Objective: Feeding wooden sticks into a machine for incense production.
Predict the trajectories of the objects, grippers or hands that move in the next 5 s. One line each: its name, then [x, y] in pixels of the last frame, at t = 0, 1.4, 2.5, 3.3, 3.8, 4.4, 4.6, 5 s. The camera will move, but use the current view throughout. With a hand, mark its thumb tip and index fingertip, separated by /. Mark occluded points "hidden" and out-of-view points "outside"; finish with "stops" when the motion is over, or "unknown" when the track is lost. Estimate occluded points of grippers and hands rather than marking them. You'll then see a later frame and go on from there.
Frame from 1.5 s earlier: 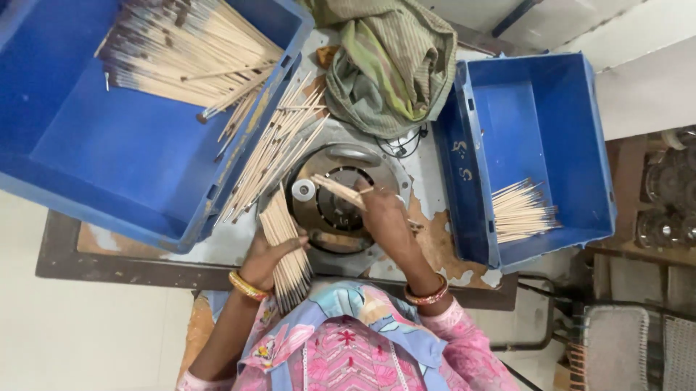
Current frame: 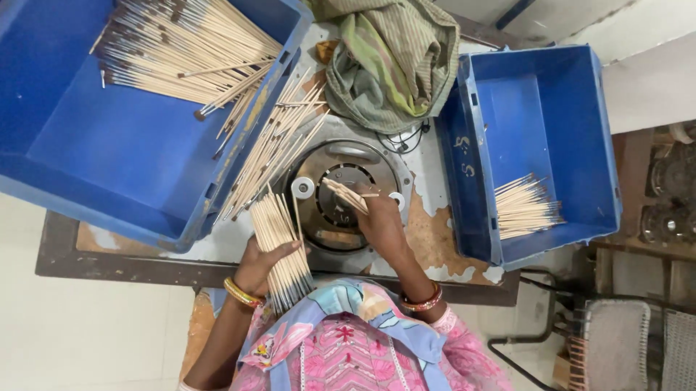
large bundle of wooden sticks: [282, 250] [283, 254] [290, 256] [295, 252] [280, 257] [285, 258] [280, 266] [299, 263]
small bundle of wooden sticks: [359, 203] [360, 213] [352, 238] [342, 242] [352, 202] [360, 210] [357, 209] [358, 243]
left hand: [295, 249]/[292, 234] [297, 242]/[299, 235] [308, 254]/[310, 239] [312, 257]/[312, 235] [290, 246]/[290, 234] [297, 245]/[297, 235] [293, 253]/[293, 240] [317, 269]/[321, 243]
right hand: [354, 210]/[352, 192] [359, 221]/[363, 199] [343, 250]/[342, 233] [342, 247]/[340, 233] [356, 206]/[353, 188] [370, 209]/[358, 186] [360, 209]/[353, 191] [342, 253]/[342, 235]

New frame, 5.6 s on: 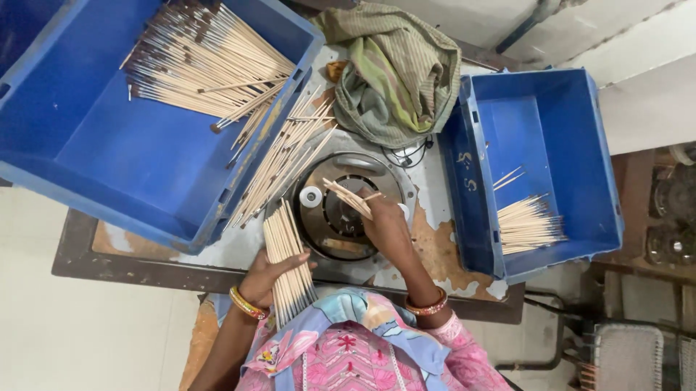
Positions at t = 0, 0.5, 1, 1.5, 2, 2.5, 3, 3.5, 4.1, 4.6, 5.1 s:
small bundle of wooden sticks: [362, 206] [370, 213] [345, 229] [363, 212] [361, 243] [362, 214] [372, 211] [353, 225] [362, 217] [404, 213] [368, 214]
left hand: [302, 262]/[302, 250] [303, 249]/[303, 242] [314, 267]/[312, 246] [298, 254]/[301, 247] [316, 262]/[317, 246] [304, 257]/[304, 247] [307, 248]/[308, 241] [316, 264]/[317, 247] [304, 260]/[303, 249] [318, 252]/[318, 246] [314, 265]/[313, 251]
right hand: [364, 213]/[359, 200] [377, 216]/[372, 201] [345, 233]/[345, 209] [368, 218]/[364, 201] [349, 253]/[350, 235] [362, 218]/[360, 205] [378, 216]/[373, 202] [347, 228]/[353, 219] [365, 218]/[365, 197] [374, 222]/[382, 211] [361, 221]/[358, 203]

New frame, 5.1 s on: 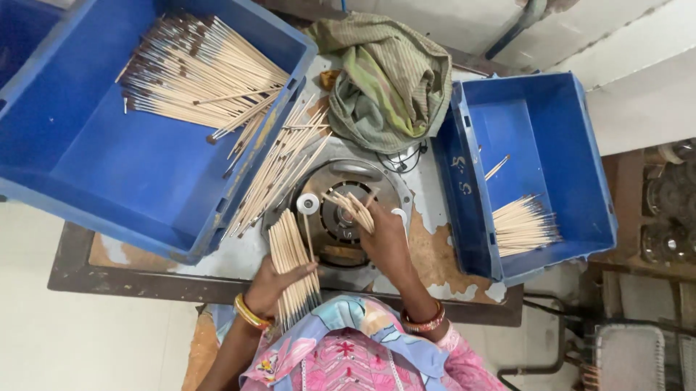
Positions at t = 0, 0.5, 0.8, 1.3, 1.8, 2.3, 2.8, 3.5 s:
small bundle of wooden sticks: [362, 217] [368, 218] [363, 214] [366, 218] [339, 240] [362, 219] [355, 246] [364, 225]
left hand: [311, 270]/[309, 255] [306, 258]/[308, 248] [308, 265]/[308, 250] [305, 250]/[309, 243] [314, 274]/[315, 251] [305, 260]/[309, 253] [315, 261]/[316, 249] [314, 259]/[312, 246]
right hand: [355, 225]/[352, 207] [373, 219]/[369, 200] [361, 221]/[360, 207] [372, 219]/[369, 199] [341, 248]/[341, 223] [365, 222]/[362, 204] [341, 256]/[347, 238] [351, 232]/[357, 224]

